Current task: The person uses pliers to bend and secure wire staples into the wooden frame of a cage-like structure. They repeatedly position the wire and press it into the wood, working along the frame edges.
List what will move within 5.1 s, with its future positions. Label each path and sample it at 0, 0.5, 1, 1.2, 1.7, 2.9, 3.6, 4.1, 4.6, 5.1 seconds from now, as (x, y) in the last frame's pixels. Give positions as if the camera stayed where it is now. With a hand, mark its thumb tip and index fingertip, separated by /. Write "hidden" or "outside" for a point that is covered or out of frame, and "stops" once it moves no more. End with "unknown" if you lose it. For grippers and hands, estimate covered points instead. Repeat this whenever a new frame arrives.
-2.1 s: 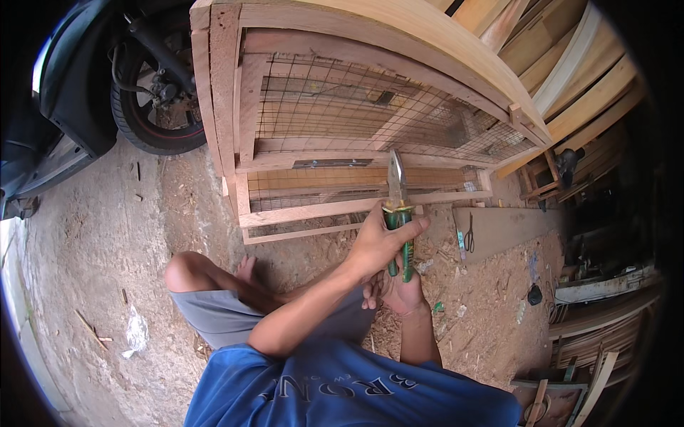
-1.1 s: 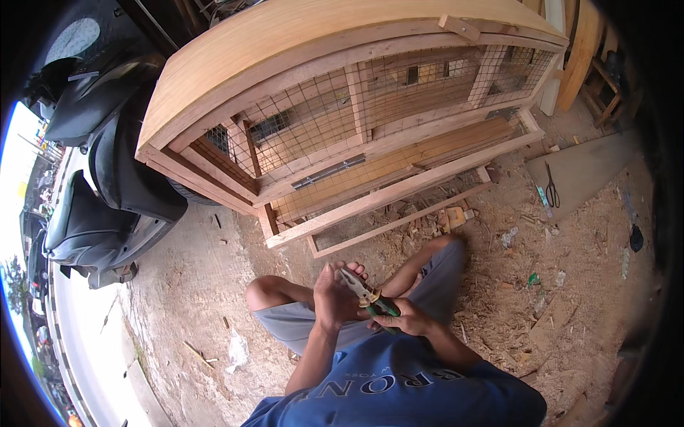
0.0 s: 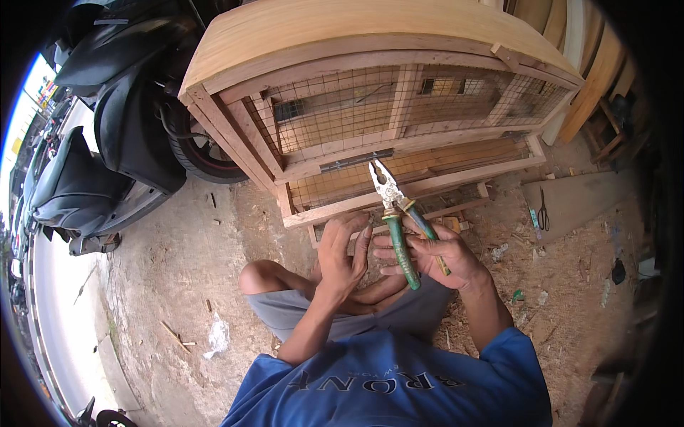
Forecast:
green-handled pliers: (398, 207) (397, 184) (396, 185) (394, 184) (392, 193) (409, 173) (415, 172) (417, 173) (415, 179) (391, 181)
left hand: (365, 227)/(362, 217) (372, 194)/(368, 177) (374, 193)/(374, 173) (365, 193)/(377, 167) (363, 192)/(381, 173) (405, 207)/(415, 159) (397, 202)/(409, 155) (398, 203)/(408, 154) (399, 207)/(409, 163) (388, 196)/(391, 160)
right hand: (415, 239)/(391, 223) (417, 206)/(390, 193) (412, 207)/(388, 198) (406, 207)/(387, 204) (406, 216)/(390, 203) (416, 202)/(413, 188) (424, 200)/(423, 187) (425, 203)/(426, 184) (417, 207)/(422, 190) (398, 207)/(397, 188)

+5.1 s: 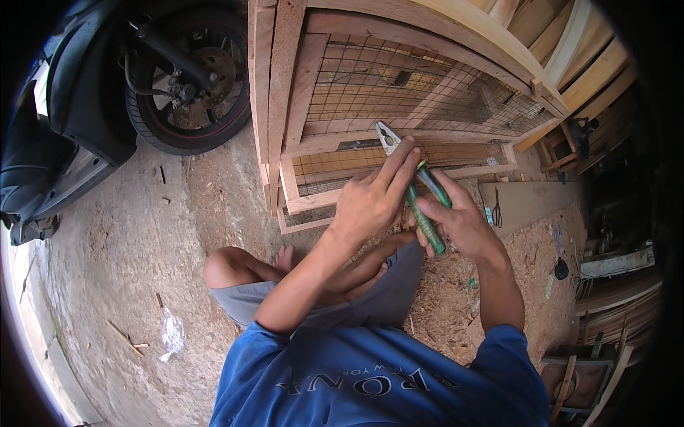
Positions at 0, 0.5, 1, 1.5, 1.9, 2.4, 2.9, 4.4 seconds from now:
green-handled pliers: (408, 171) (415, 165) (416, 172) (396, 176) (393, 171) (393, 165) (408, 196) (370, 173)
left hand: (396, 184)/(415, 149) (405, 188)/(414, 147) (395, 194)/(420, 156) (381, 191)/(401, 151) (379, 185)/(397, 147) (380, 182)/(389, 142) (383, 207)/(413, 166) (358, 191)/(369, 144)
right hand: (420, 198)/(411, 178) (427, 196)/(420, 185) (425, 201)/(418, 185) (410, 206)/(402, 193) (405, 199)/(402, 192) (409, 196)/(407, 186) (412, 224)/(408, 210) (385, 205)/(383, 188)

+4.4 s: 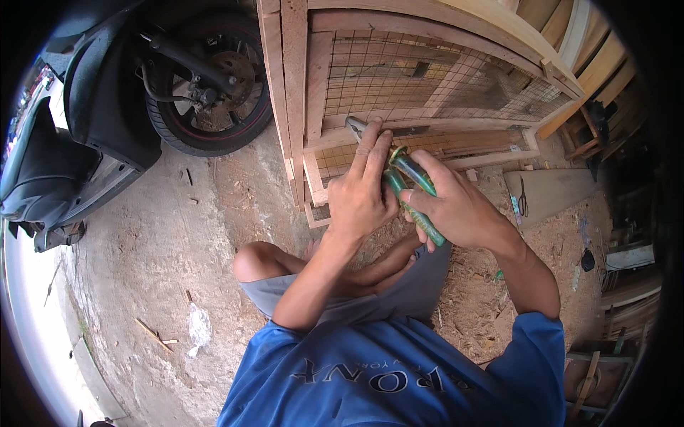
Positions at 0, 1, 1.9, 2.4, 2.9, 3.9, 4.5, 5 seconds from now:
green-handled pliers: (391, 163) (390, 162) (361, 265) (343, 265) (351, 264) (429, 155) (408, 137) (405, 137)
left hand: (381, 182)/(388, 135) (382, 179)/(382, 137) (341, 135)/(320, 114) (330, 113)/(316, 115) (332, 117)/(320, 118) (344, 132)/(336, 122) (351, 138)/(342, 120) (356, 140)/(341, 119)
right hand: (407, 194)/(405, 178) (411, 196)/(408, 161) (367, 292)/(353, 270) (349, 284)/(338, 274) (358, 287)/(348, 272) (449, 178)/(434, 137) (439, 162)/(424, 117) (435, 152)/(431, 127)

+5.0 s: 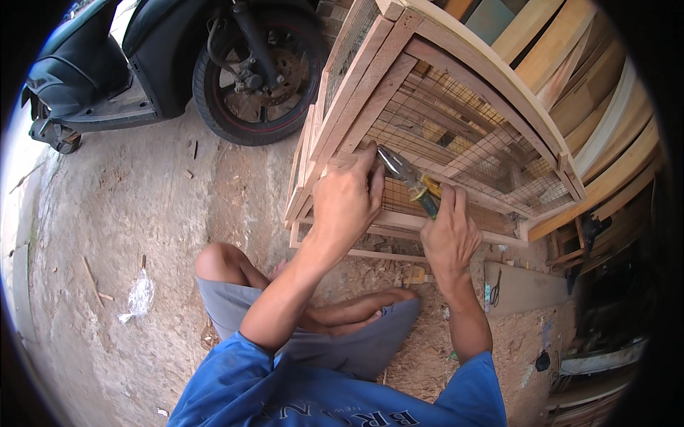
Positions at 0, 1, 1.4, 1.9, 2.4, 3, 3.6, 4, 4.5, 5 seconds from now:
green-handled pliers: (419, 188) (408, 189) (412, 186) (411, 185) (447, 212) (382, 244) (364, 196) (359, 198) (366, 201) (375, 214)
left hand: (379, 171)/(373, 148) (374, 173)/(367, 144) (377, 172)/(369, 144) (374, 168)/(370, 144) (377, 166)/(372, 147) (356, 157)/(357, 145) (297, 151)/(305, 140) (303, 151)/(311, 141) (307, 153)/(314, 142) (312, 155)/(318, 145)
right hand: (441, 211)/(446, 187) (427, 209)/(434, 188) (423, 204)/(436, 186) (423, 201)/(432, 186) (446, 227)/(457, 196) (385, 268)/(361, 249) (366, 211)/(337, 193) (355, 213)/(328, 194) (373, 208)/(332, 190) (395, 225)/(341, 203)

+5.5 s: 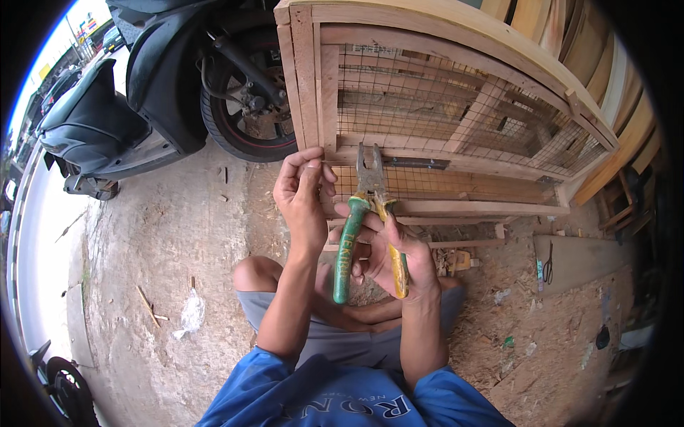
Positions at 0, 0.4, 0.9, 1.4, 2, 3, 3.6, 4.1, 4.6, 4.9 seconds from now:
green-handled pliers: (372, 202) (370, 193) (373, 192) (384, 217) (396, 274) (352, 301) (350, 301) (349, 301) (360, 296) (412, 282)
left hand: (314, 161)/(318, 151) (313, 161)/(317, 152) (312, 161)/(318, 152) (313, 161)/(319, 152) (368, 164)/(356, 141) (344, 155)/(327, 136) (343, 153)/(326, 143) (343, 150)/(329, 140) (344, 152)/(338, 140) (393, 154)/(380, 135)
right hand: (399, 214)/(343, 208) (378, 205)/(344, 194) (386, 201)/(345, 192) (394, 241)/(369, 213) (396, 296)/(370, 268) (351, 314)/(340, 303) (350, 315)/(339, 305) (349, 316)/(338, 305) (359, 309)/(348, 299) (407, 295)/(399, 294)

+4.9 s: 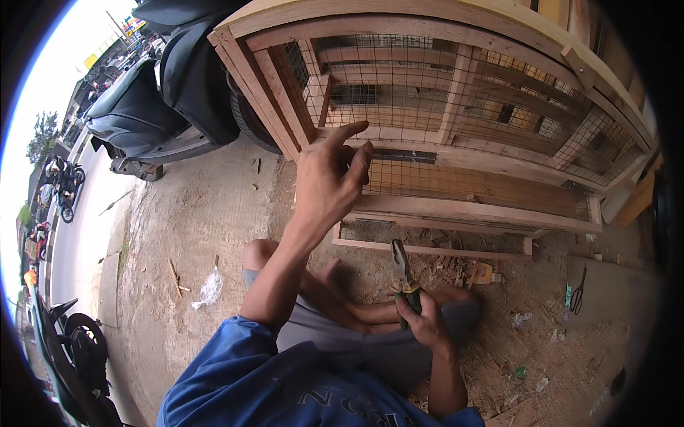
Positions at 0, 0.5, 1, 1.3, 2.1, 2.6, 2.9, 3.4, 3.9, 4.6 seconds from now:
green-handled pliers: (407, 286) (454, 197) (448, 174) (451, 165) (457, 164) (464, 173) (469, 176) (468, 168) (457, 196) (506, 201)
left hand: (369, 146)/(363, 128) (378, 150)/(374, 122) (383, 156)/(388, 131) (381, 158)/(389, 137) (383, 164)/(393, 138) (387, 168)/(394, 141) (387, 168)/(392, 141) (384, 168)/(388, 140) (383, 171)/(389, 147) (381, 173)/(389, 154)
right hand: (397, 299)/(393, 297) (448, 214)/(452, 221) (442, 190)/(455, 201) (442, 185)/(459, 192) (443, 180)/(472, 183) (460, 185)/(467, 190) (466, 195)/(472, 196) (463, 190)/(473, 188) (449, 214)/(457, 221) (501, 213)/(502, 224)

